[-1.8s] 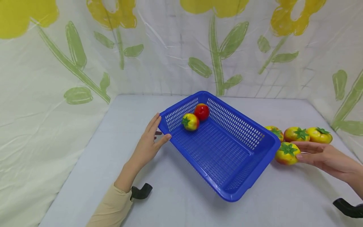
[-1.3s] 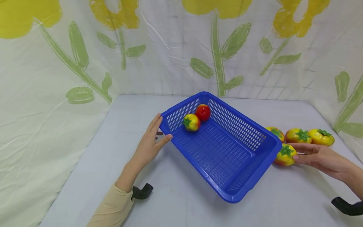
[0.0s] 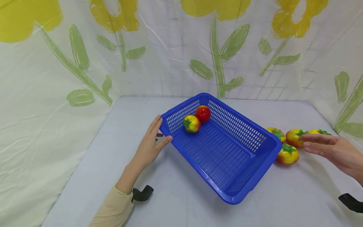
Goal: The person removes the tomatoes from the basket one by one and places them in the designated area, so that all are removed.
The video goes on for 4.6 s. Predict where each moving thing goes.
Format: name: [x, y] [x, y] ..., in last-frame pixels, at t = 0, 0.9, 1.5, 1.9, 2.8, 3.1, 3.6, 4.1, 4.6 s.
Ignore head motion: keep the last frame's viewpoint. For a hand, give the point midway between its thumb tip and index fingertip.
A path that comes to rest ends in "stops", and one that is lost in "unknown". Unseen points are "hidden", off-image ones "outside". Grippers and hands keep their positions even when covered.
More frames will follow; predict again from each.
yellow-red tomato: [192, 124] [192, 124] [192, 124] [192, 124] [192, 124] [192, 124] [191, 125] [186, 128] [186, 129]
right hand: [300, 142] [301, 138] [275, 109] [224, 99] [193, 112] [189, 114] [188, 118] [185, 125] [183, 127]

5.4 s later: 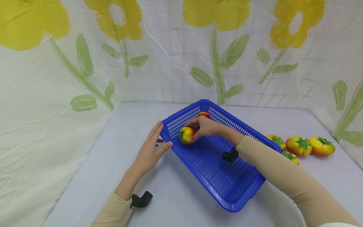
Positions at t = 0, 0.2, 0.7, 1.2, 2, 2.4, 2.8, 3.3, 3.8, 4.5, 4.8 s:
yellow-red tomato: [187, 136] [188, 136] [188, 137] [187, 135] [188, 132] [188, 129] [189, 127] [190, 125] [190, 121] [208, 115] [218, 118]
right hand: [185, 134] [185, 134] [185, 136] [185, 134] [186, 131] [186, 128] [187, 126] [188, 124] [190, 119] [207, 114] [217, 117]

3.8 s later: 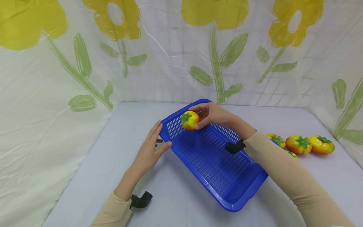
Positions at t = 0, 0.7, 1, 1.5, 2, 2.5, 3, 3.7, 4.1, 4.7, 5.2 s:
yellow-red tomato: [190, 120] [207, 114] [217, 116] [227, 123] [238, 129] [250, 132] [255, 135] [285, 139] [299, 148] [319, 156] [323, 162]
right hand: [190, 119] [207, 114] [217, 116] [227, 123] [240, 129] [252, 131] [258, 136] [290, 142] [304, 151] [318, 154] [322, 162]

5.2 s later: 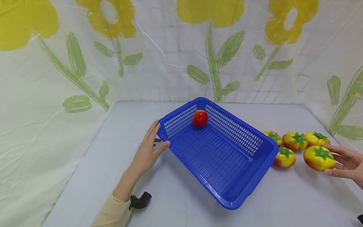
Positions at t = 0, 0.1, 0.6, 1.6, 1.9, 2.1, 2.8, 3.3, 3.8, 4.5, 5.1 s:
yellow-red tomato: [319, 158] [318, 158] [311, 160] stops
right hand: [318, 157] [316, 157] [311, 160] [309, 158] [310, 157] [312, 157] [298, 126] [254, 108] [211, 104] [198, 105] [196, 112]

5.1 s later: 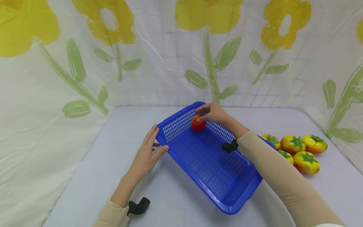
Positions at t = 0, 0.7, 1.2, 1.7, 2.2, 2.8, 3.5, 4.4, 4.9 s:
yellow-red tomato: [199, 124] [196, 128] [195, 129] [195, 131] [195, 132] [195, 127] [195, 125] [211, 122] [226, 124]
right hand: [194, 116] [192, 122] [193, 125] [192, 127] [192, 128] [192, 125] [193, 122] [210, 120] [225, 123]

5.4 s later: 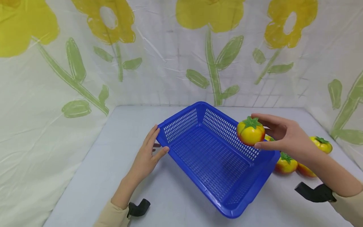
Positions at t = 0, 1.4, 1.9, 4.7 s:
yellow-red tomato: [251, 132] [283, 143] [297, 151] [336, 164]
right hand: [252, 129] [285, 143] [299, 150] [339, 159]

